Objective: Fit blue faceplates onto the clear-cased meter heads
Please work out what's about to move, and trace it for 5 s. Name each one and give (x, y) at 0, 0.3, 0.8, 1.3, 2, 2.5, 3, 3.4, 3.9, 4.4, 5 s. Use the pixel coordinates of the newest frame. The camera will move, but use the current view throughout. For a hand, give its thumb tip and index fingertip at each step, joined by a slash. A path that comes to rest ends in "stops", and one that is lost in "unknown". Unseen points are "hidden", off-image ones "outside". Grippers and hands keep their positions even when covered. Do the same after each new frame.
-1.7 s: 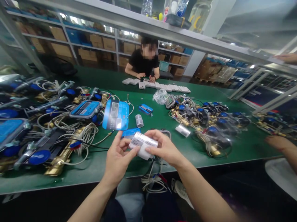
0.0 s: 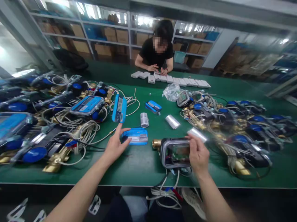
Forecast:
blue faceplate: (119, 108) (130, 98) (121, 94) (108, 112) (109, 123) (115, 121) (116, 120) (118, 121) (120, 124) (136, 100) (156, 115)
roll of silver labels: (144, 120) (144, 120) (144, 116) (141, 147) (130, 173) (136, 165) (138, 168) (137, 171) (136, 170) (150, 127) (156, 129)
left hand: (130, 137)/(123, 120) (140, 123)/(132, 109) (144, 114)/(129, 100) (134, 158)/(120, 122) (132, 162)/(119, 132) (135, 176)/(124, 137) (138, 171)/(124, 138) (138, 171)/(124, 140) (144, 177)/(126, 140) (152, 131)/(141, 110) (165, 147)/(152, 128)
right hand: (192, 138)/(189, 134) (158, 115)/(157, 115) (149, 107)/(149, 116) (143, 153)/(140, 143) (140, 177)/(140, 169) (143, 168)/(151, 173) (142, 171)/(141, 163) (139, 168)/(140, 168) (142, 164)/(139, 164) (178, 141)/(178, 144) (174, 142)/(175, 145)

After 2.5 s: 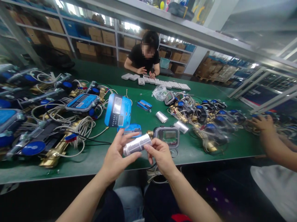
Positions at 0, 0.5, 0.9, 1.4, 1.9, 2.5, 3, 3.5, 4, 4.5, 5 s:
blue faceplate: (118, 112) (118, 111) (120, 113) (121, 115) (131, 97) (151, 107) (155, 120) (183, 119) (163, 140) (161, 140) (160, 139)
roll of silver labels: (137, 146) (139, 148) (138, 150) (137, 150) (144, 120) (149, 121) stops
left hand: (138, 150)/(125, 126) (139, 149)/(124, 128) (139, 151)/(125, 129) (144, 153)/(125, 130) (146, 123)/(135, 107) (159, 129)/(147, 118) (153, 150)/(148, 135) (148, 146)/(136, 126) (135, 135)/(131, 121) stops
right hand: (144, 144)/(150, 150) (143, 147)/(142, 141) (140, 147)/(141, 146) (142, 143)/(140, 144) (168, 123)/(168, 127) (165, 125)/(166, 128) (172, 119)/(169, 115) (194, 126)/(197, 129) (178, 139)/(179, 142) (175, 138)/(176, 141) (174, 139)/(175, 141)

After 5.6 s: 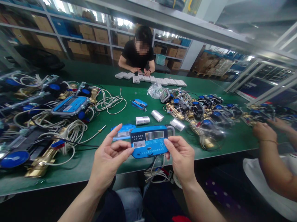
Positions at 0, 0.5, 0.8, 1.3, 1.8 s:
blue faceplate: (149, 142) (152, 142) (153, 142) (153, 141) (166, 136)
left hand: (134, 146)/(120, 125) (136, 147)/(123, 127) (137, 148)/(124, 129) (137, 147)/(126, 133) (152, 143)/(149, 147)
right hand: (165, 139)/(166, 143) (168, 140)/(169, 143) (169, 140)/(169, 143) (169, 143)/(169, 145) (180, 139)/(182, 134)

